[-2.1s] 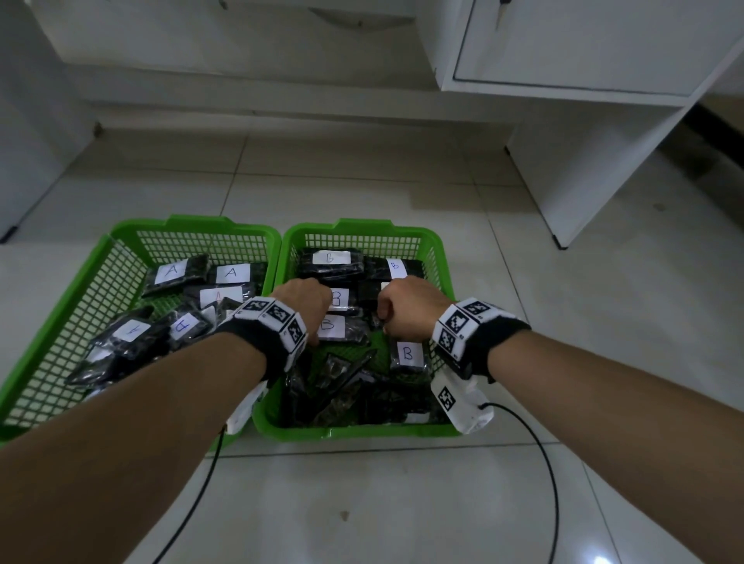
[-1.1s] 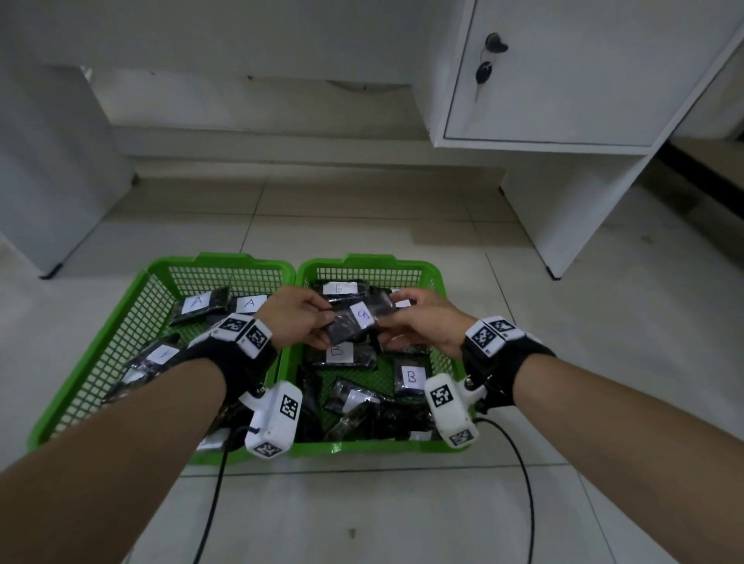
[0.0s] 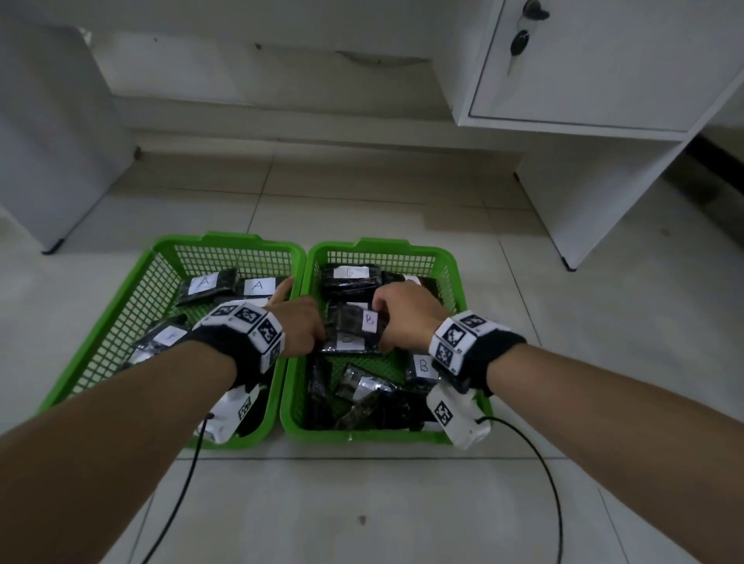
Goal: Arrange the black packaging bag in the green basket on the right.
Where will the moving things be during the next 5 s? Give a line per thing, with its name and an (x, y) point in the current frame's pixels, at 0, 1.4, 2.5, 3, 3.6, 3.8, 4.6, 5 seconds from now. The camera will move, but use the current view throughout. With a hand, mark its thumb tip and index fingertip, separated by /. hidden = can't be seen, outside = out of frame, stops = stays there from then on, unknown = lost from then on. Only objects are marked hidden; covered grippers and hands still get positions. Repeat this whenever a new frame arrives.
black bag with narrow blue B label: (356, 321) hidden hidden (357, 340) stops
black bag with faint white label: (367, 385) (360, 320) (386, 292) (382, 323) (345, 329) (354, 336) stops
small black bag with red B label: (356, 415) (356, 415) (356, 415) (356, 415) (356, 415) (356, 415) (391, 364) (406, 374)
left hand: (312, 334)/(326, 342) (340, 317)/(341, 307) (388, 336)/(387, 316) (307, 315)/(326, 295) (314, 341)/(333, 336) (317, 335)/(333, 331) (308, 397)/(333, 368) (335, 385)/(335, 369)
right hand: (380, 354)/(378, 323) (379, 338)/(377, 318) (383, 319)/(390, 316) (384, 355)/(385, 317) (354, 353)/(358, 332) (340, 401)/(351, 387) (407, 343)/(386, 345) (417, 348)/(396, 357)

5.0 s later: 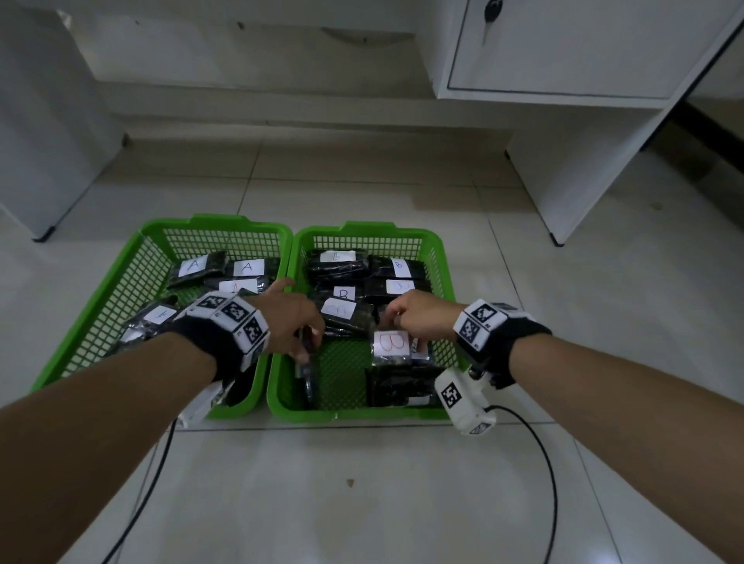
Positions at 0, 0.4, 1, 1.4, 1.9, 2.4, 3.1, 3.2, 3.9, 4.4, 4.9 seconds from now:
black bag with narrow blue B label: (339, 311) (339, 311) (339, 311) (339, 311) (339, 311) (331, 300) (346, 288) stops
black bag with faint white label: (343, 312) (343, 312) (347, 311) (342, 294) (342, 284) (329, 270) (344, 281) stops
black bag with blue B label: (306, 366) (337, 286) (403, 238) (400, 249) (394, 256) (396, 265) (396, 265) (396, 265) (396, 265) (382, 269) (421, 247)
left hand: (321, 357)/(321, 343) (317, 264)/(305, 285) (338, 312)/(344, 287) (325, 299)/(331, 292) (330, 303)/(336, 269) (324, 293)/(324, 265) (331, 311)/(337, 278) (324, 305)/(330, 276) (321, 300)/(331, 283) (343, 334)/(342, 290) (353, 330)/(352, 281)
right hand: (402, 321)/(382, 331) (395, 320)/(384, 308) (407, 262)/(413, 243) (400, 275)/(414, 259) (397, 280)/(408, 266) (346, 337)/(359, 313) (356, 338)/(368, 305) (354, 349)/(348, 301) (355, 336)/(366, 310) (381, 294)/(390, 280) (421, 236)/(415, 253)

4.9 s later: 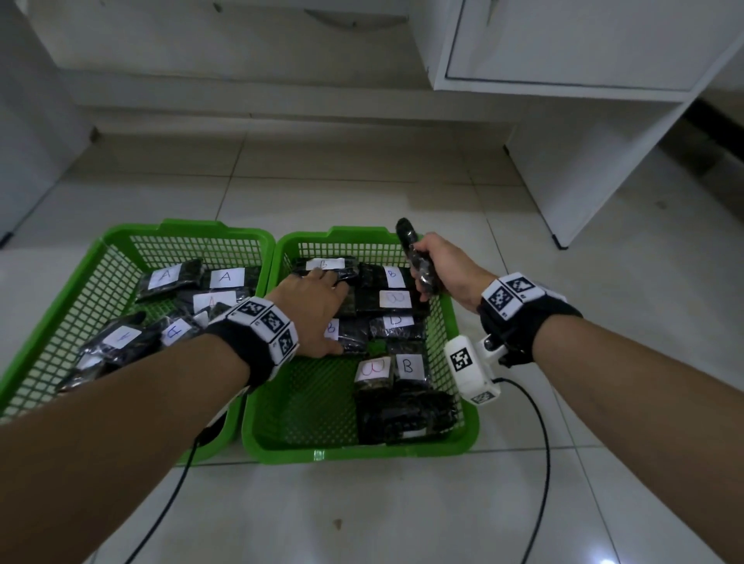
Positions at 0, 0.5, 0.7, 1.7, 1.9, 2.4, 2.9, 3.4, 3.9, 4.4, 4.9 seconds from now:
small black bag with red B label: (373, 372) (373, 372) (373, 372) (373, 372) (377, 370) (345, 330) (304, 276) (316, 258) (314, 261) (310, 260) (305, 259)
black bag with blue B label: (416, 256) (401, 281) (388, 287) (389, 264) stops
small black bag with black B label: (409, 367) (409, 367) (409, 367) (409, 367) (409, 367) (396, 367) (400, 371) (399, 352) (398, 287) (371, 275) (343, 249)
left hand: (341, 350)/(340, 293) (346, 331)/(358, 323) (365, 266)/(358, 263) (356, 338)/(370, 318) (369, 390)/(386, 357) (348, 357)/(353, 308) (297, 296)/(310, 258) (316, 276)/(318, 252) (331, 274)/(318, 259) (359, 260)/(353, 257) (302, 268)/(312, 261)
right hand: (416, 244)/(409, 263) (395, 306)/(406, 281) (388, 311)/(396, 279) (399, 330)/(394, 323) (409, 372)/(405, 356) (405, 390)/(401, 351) (402, 385)/(397, 346) (397, 361)/(400, 340) (415, 289)/(406, 267) (385, 273)/(377, 253) (338, 277)/(345, 244)

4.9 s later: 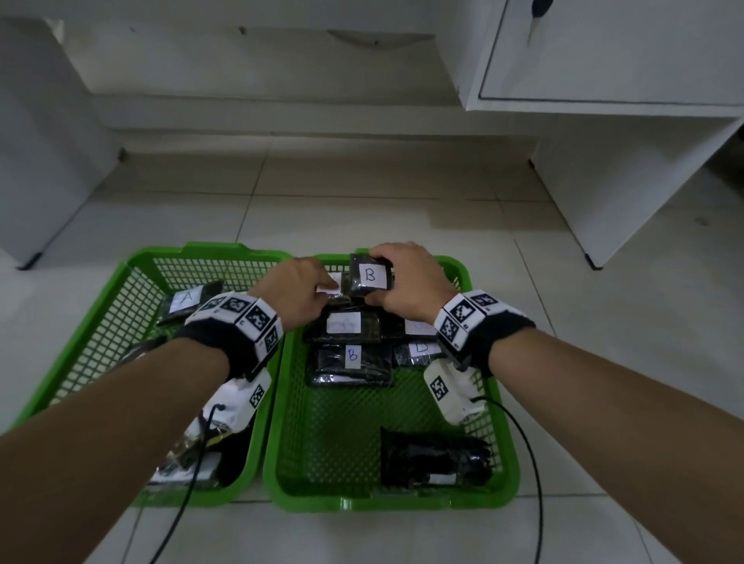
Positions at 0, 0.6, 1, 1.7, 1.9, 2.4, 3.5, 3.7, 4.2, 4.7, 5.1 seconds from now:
small black bag with red B label: (330, 284) (338, 288) (333, 316) (332, 317) (331, 316) stops
small black bag with black B label: (371, 274) (415, 259) (377, 314) (372, 328) (378, 332) stops
long black bag with small B label: (435, 459) (435, 459) (435, 459) (435, 459) (435, 459) (428, 396) (414, 370) (397, 363) (416, 379) stops
left hand: (327, 292)/(337, 284) (340, 303)/(339, 278) (338, 345)/(343, 303) (342, 345)/(341, 303) (366, 343)/(368, 326) (391, 393)/(401, 375) (407, 376)/(401, 372) (394, 368)/(399, 358) (353, 327)/(358, 312) (340, 364)/(352, 314) (363, 365)/(370, 363)
right hand: (365, 302)/(371, 267) (419, 280)/(424, 264) (382, 333)/(396, 322) (377, 359)/(373, 315) (399, 411)/(408, 383) (429, 384)/(419, 380) (414, 389)/(417, 370) (409, 384)/(419, 359) (432, 402)/(442, 379) (433, 401)/(429, 368) (428, 432)/(428, 424)

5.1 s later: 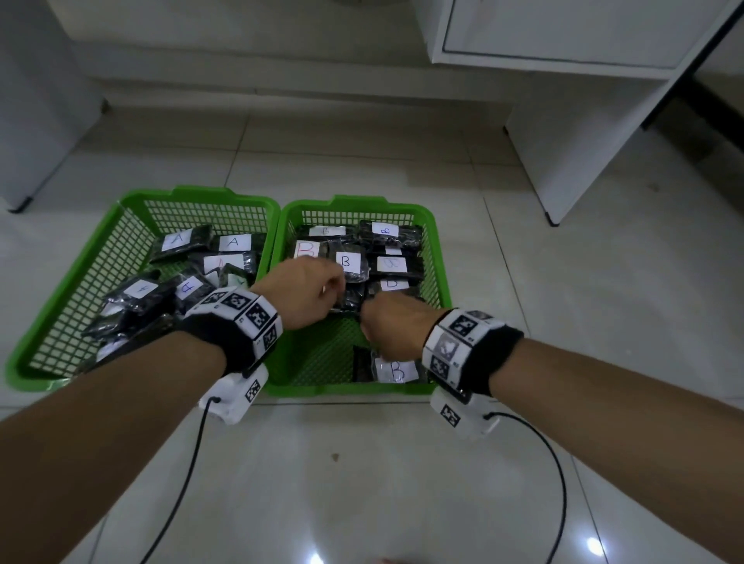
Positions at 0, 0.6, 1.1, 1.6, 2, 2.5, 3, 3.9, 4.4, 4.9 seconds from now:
black bag with large B label: (389, 367) (381, 301) (334, 221) (335, 226) (327, 227) stops
left hand: (335, 288)/(342, 288) (352, 295)/(358, 291) (303, 223)/(304, 202) (315, 247)/(321, 230) (343, 289)/(357, 278) (335, 283)/(339, 284) (334, 280)/(366, 260) (336, 276)/(362, 262) (335, 278)/(355, 265) (313, 253)/(326, 239)
right hand: (391, 347)/(390, 338) (368, 292)/(368, 274) (338, 239)/(345, 214) (366, 236)/(361, 235) (381, 331)/(384, 300) (383, 341)/(384, 307) (391, 319)/(383, 293) (394, 322)/(389, 303) (395, 315)/(392, 305) (416, 308)/(406, 293)

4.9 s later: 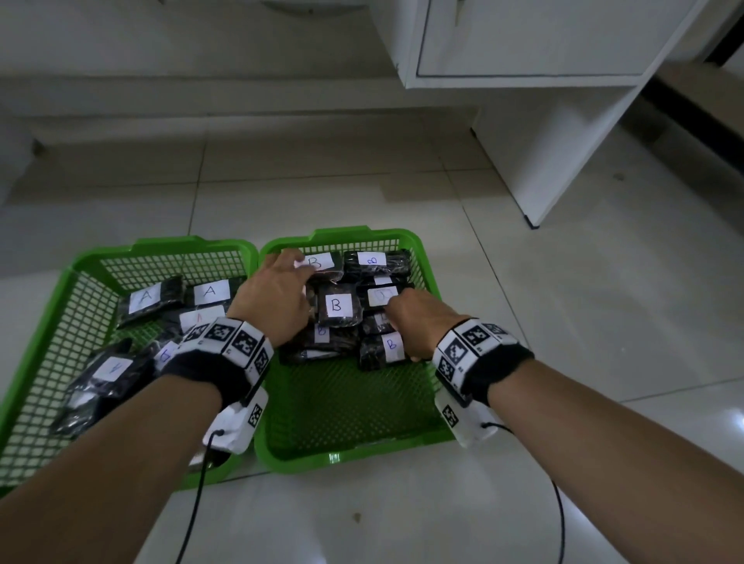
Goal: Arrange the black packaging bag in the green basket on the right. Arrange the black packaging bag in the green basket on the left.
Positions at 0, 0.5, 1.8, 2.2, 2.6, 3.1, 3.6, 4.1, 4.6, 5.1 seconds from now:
small black bag with A label: (114, 371) (114, 371) (114, 371) (114, 371) (114, 371) (114, 371) (114, 371) (96, 378) (78, 382) (82, 379)
small black bag with blue A label: (168, 354) (168, 354) (168, 354) (168, 354) (168, 354) (168, 354) (168, 354) (160, 360) (165, 360) (151, 364)
left hand: (301, 300)/(313, 281) (298, 307)/(316, 269) (94, 278)/(114, 267) outside (37, 307)/(57, 302) (86, 375)/(112, 345) (86, 362)/(105, 352) (89, 392)/(112, 354) (82, 402)/(78, 364) (71, 352)/(74, 356)
right hand: (417, 342)/(403, 327) (419, 366)/(405, 332) (160, 316)/(180, 316) (145, 361)/(163, 344) (164, 366)/(184, 340) (152, 385)/(175, 351) (155, 391)/(182, 350) (136, 384)/(169, 360) (149, 382)/(163, 355) (142, 360)/(169, 364)

